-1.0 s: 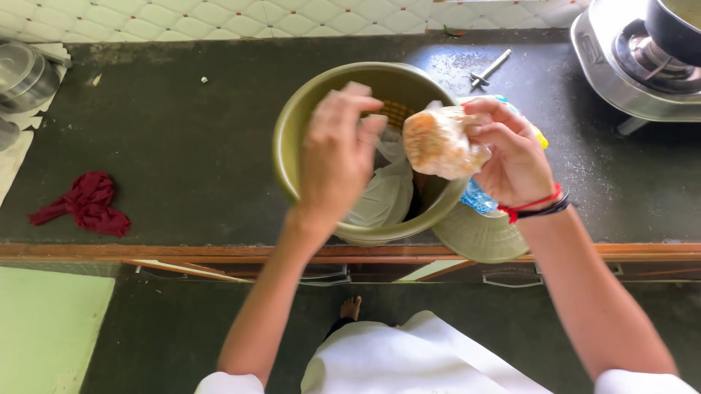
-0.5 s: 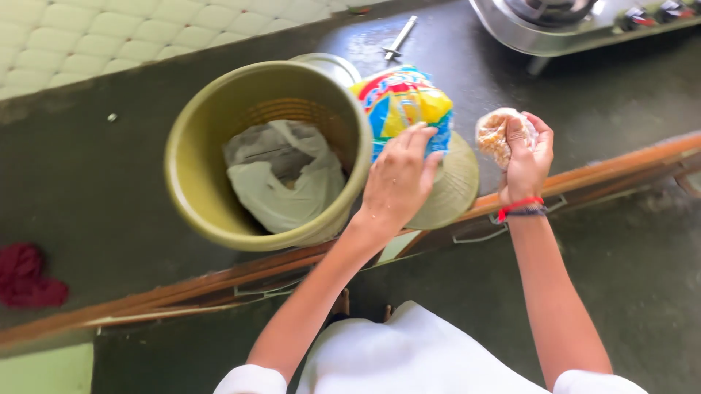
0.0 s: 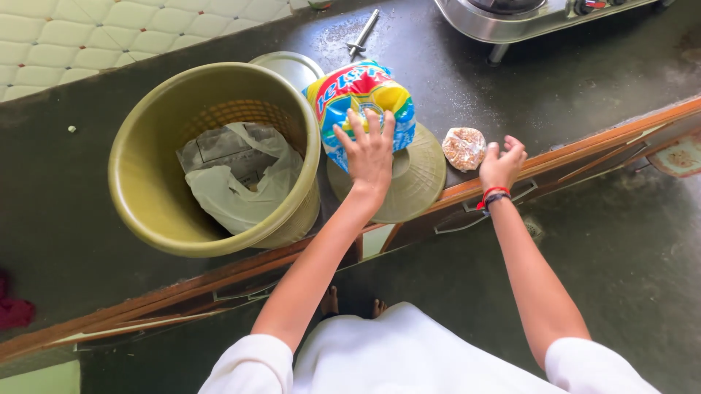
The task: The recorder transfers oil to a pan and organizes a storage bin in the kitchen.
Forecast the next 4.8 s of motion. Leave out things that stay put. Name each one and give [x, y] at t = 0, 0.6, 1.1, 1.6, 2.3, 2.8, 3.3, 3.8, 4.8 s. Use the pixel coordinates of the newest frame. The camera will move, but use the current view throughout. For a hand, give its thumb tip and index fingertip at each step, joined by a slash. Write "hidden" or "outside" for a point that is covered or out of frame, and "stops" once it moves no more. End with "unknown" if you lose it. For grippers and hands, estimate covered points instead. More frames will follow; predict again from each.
blue puffed rice bag: [361, 113] [417, 38] [229, 42] [127, 46] [141, 133] [167, 114] [204, 129] [216, 122] [213, 119]
olive green plastic bin: [219, 160] [219, 160] [219, 160] [219, 160] [249, 221] [218, 182] [204, 172] stops
olive green bin lid: [396, 172] [396, 172] [396, 172] [396, 172] [396, 172] [396, 172] [396, 172] [389, 170] [340, 105]
left hand: [381, 140]/[385, 110] [371, 16]/outside unknown
right hand: [488, 146]/[505, 136] [388, 134]/[466, 68] [300, 94]/outside [254, 124]/[314, 8] [294, 128]/[308, 108] [232, 72]/[241, 85] [183, 135]/[173, 89] [366, 159]/[373, 144] [347, 118]/[339, 81]

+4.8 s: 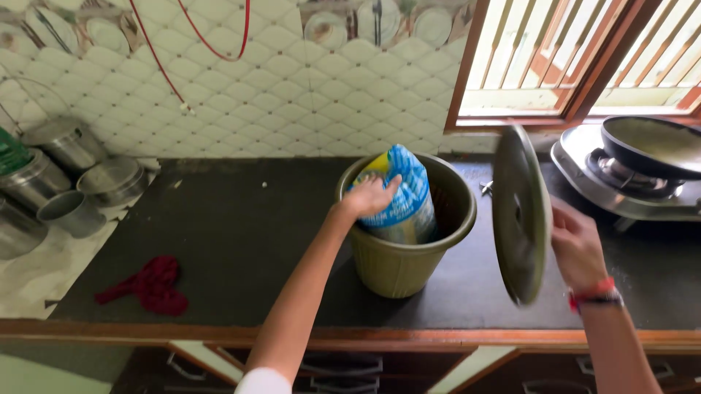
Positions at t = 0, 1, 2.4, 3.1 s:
blue puffed rice bag: [396, 199] [406, 179] hidden hidden
olive green plastic bin: [403, 230] [403, 230] [404, 239] [318, 297]
olive green bin lid: [521, 214] [500, 148] [413, 193] [298, 236]
left hand: [398, 177]/[378, 175] [396, 129]/[387, 129] [339, 180]/[345, 193] [204, 280]/[230, 280]
right hand: [535, 224]/[529, 199] [520, 159]/[516, 133] [480, 182]/[496, 172] [362, 188]/[356, 193]

